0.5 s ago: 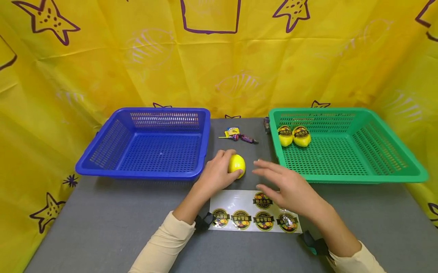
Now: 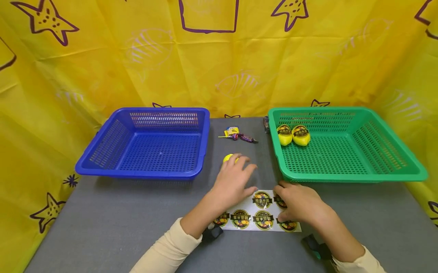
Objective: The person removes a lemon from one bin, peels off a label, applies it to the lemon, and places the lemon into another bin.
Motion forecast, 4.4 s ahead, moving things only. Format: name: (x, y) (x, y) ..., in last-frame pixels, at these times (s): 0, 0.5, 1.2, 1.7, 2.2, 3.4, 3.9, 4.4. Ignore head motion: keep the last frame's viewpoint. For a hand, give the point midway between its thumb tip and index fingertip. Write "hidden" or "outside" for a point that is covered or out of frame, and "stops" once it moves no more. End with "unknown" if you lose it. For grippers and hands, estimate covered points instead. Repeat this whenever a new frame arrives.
yellow lemon: (231, 163) (213, 169) (213, 169) (213, 169) (206, 169) (246, 170) (243, 169) (240, 169)
round black and gold label: (262, 199) (261, 199) (259, 199) (241, 206) (233, 214) (246, 162) (243, 165) (240, 165)
left hand: (254, 180) (260, 203) (259, 197) (240, 207) (232, 215) (244, 163) (240, 161) (238, 161)
right hand: (275, 211) (276, 212) (274, 208) (239, 176) (204, 168) (242, 167) (239, 166) (238, 162)

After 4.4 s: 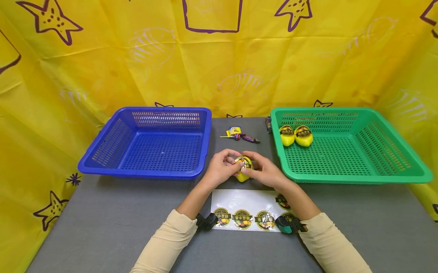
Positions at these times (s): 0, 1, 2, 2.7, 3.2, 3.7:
yellow lemon: (242, 168) (243, 169) (243, 166) (318, 113) (322, 134) hidden
round black and gold label: (242, 165) (242, 165) (244, 162) (322, 107) (320, 129) hidden
left hand: (240, 161) (233, 164) stops
right hand: (240, 162) (243, 160) (236, 164) (313, 113) (318, 132) unknown

